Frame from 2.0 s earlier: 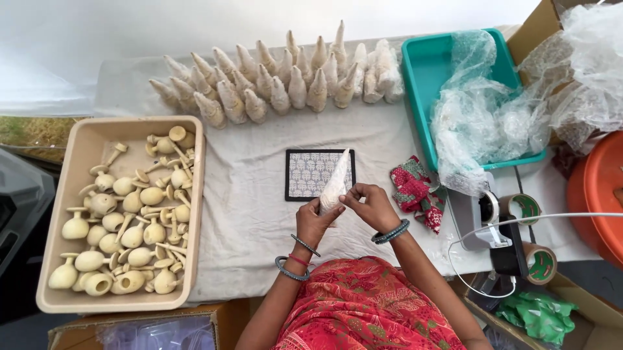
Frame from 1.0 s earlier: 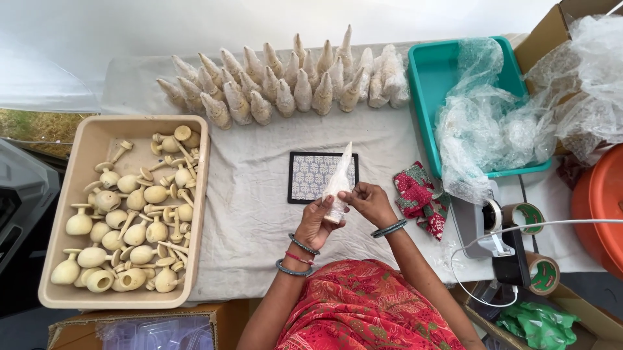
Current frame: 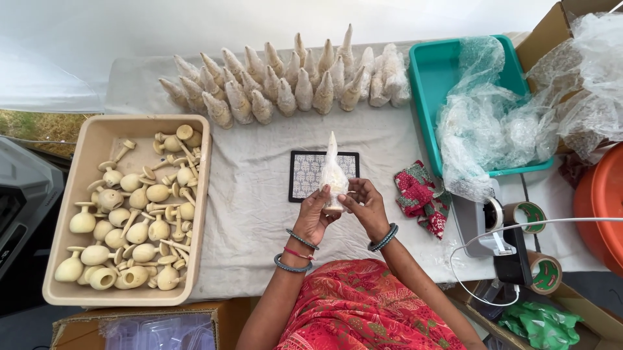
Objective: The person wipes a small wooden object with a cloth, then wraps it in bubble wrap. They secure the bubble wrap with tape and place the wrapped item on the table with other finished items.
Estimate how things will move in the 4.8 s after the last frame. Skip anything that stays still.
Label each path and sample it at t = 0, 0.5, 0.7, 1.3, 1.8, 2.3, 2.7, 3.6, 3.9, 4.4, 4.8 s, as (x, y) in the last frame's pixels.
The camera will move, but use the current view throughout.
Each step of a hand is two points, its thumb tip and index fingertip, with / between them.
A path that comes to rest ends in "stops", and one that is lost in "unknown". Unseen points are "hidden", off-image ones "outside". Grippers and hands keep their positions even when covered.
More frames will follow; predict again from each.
bubble-wrapped wooden piece: (333, 179) (339, 178) (334, 174) (336, 171) (337, 171) (334, 168) (334, 173) (345, 178) (348, 180) (343, 175) (347, 179)
left hand: (325, 188)/(334, 188) (338, 195)/(342, 188) (334, 191)/(335, 185) (332, 186)/(334, 179) (332, 186)/(334, 180) (330, 184)/(333, 178) (331, 189)/(334, 182) (337, 196)/(346, 192) (334, 194)/(349, 192) (329, 191)/(341, 190) (334, 193)/(348, 192)
right hand: (342, 197)/(347, 184) (346, 198)/(347, 182) (370, 224)/(369, 217) (518, 243)/(518, 242) (516, 243)/(517, 244) (509, 257)/(511, 262) (500, 278)/(499, 278) (353, 198)/(358, 200) (350, 202)/(364, 199) (367, 202)/(372, 191) (350, 198)/(361, 196)

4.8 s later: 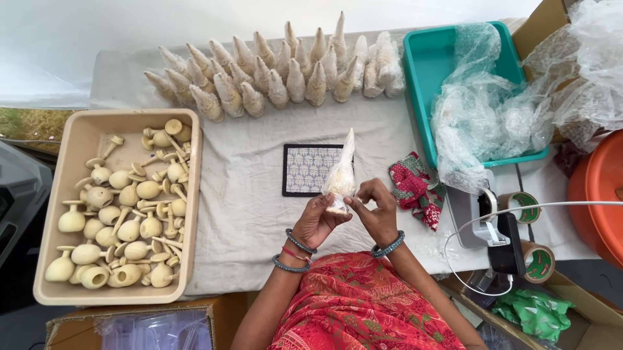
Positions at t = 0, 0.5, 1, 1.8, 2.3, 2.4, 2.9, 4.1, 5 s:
bubble-wrapped wooden piece: (341, 179) (318, 172) (319, 171) (328, 169) (340, 174) (338, 176) (310, 172) (288, 173) (268, 172)
left hand: (327, 194)/(342, 193) (310, 181)/(322, 176) (312, 184)/(323, 180) (324, 190)/(330, 185) (346, 200)/(328, 178) (347, 206)/(323, 178) (313, 193)/(310, 183) (295, 197)/(274, 170) (286, 189)/(252, 157)
right hand: (345, 198)/(356, 197) (351, 198)/(357, 192) (336, 199)/(343, 186) (339, 208)/(345, 197) (343, 195)/(349, 165) (339, 194)/(344, 166) (319, 185)/(314, 170) (287, 165)/(290, 156) (266, 161)/(266, 155)

